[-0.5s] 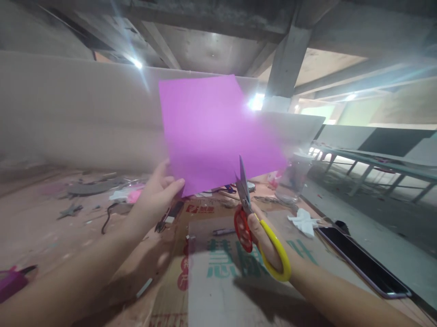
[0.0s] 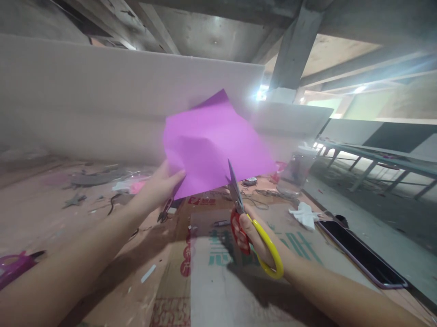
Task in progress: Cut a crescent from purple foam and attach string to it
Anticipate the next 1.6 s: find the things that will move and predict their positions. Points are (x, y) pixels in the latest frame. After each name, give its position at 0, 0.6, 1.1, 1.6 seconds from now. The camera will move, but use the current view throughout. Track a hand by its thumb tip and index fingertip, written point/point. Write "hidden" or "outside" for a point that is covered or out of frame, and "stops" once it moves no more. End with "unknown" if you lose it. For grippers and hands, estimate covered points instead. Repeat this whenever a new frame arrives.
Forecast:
large purple foam sheet: (212, 133) (207, 141) (218, 153) (215, 156)
right hand: (240, 214)/(234, 219) (238, 219)/(233, 219) (243, 216)/(238, 223) (246, 213)/(240, 230)

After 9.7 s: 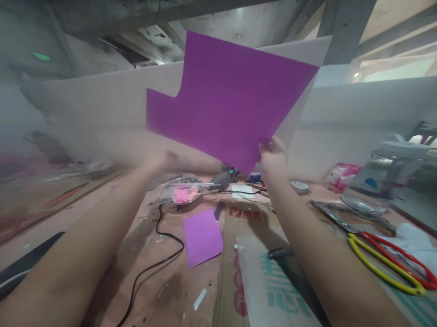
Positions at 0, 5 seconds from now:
scissors with red and yellow handles: (362, 238) outside
large purple foam sheet: (234, 100) (195, 158)
small purple foam piece: (203, 237) (326, 230)
right hand: (258, 144)/(259, 136) (404, 250)/(361, 214)

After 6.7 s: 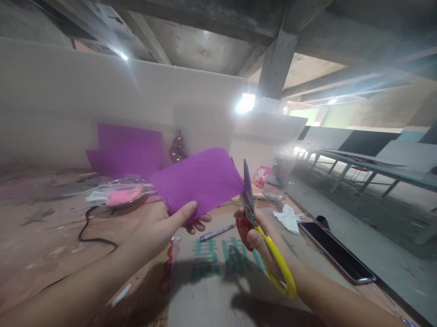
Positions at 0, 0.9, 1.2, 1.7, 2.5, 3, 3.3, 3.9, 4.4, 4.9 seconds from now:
scissors with red and yellow handles: hidden (253, 226) (251, 226) (251, 227) (249, 227) (249, 227) (249, 228) (247, 228) (245, 230) (243, 230)
small purple foam piece: (199, 183) (194, 180) (194, 181) (193, 181) (192, 179) (192, 179) (191, 179) (191, 176) (189, 174) (187, 174)
left hand: (202, 201)/(205, 214) (194, 196)/(199, 218) (193, 196)/(198, 218) (192, 194)/(196, 213) (190, 192)/(193, 216) (188, 191)/(190, 216) (188, 191)/(191, 216) (185, 187)/(187, 212) (180, 183)/(175, 209) (179, 184)/(168, 210)

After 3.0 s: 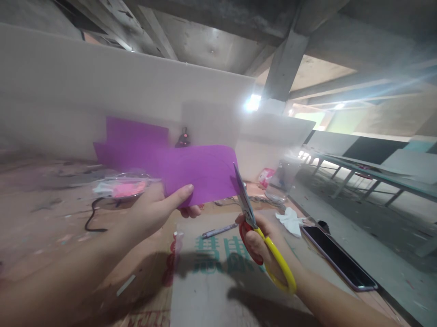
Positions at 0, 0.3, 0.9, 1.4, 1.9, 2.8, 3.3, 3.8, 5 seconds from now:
small purple foam piece: (199, 175) (199, 175) (198, 173) (197, 171) (195, 170) (209, 190) (208, 189) (207, 187) (204, 185)
left hand: (195, 188)/(197, 212) (196, 187)/(197, 212) (193, 183)/(193, 208) (187, 179)/(181, 205) (187, 180)/(175, 205) (197, 200)/(170, 223) (196, 199)/(166, 222) (196, 198)/(167, 221) (190, 193)/(166, 209)

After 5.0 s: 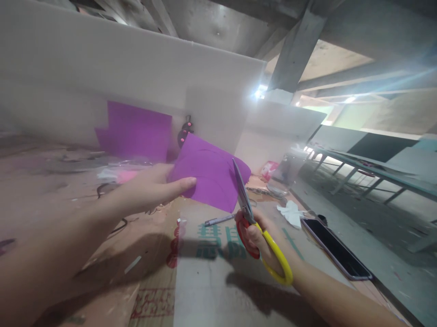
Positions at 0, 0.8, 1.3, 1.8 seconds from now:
left hand: (195, 181)/(171, 196) (192, 176)/(177, 190) (190, 174)/(175, 186) unknown
right hand: (247, 226)/(236, 222) (244, 228)/(235, 223) (242, 229)/(234, 223) (244, 236)/(231, 228)

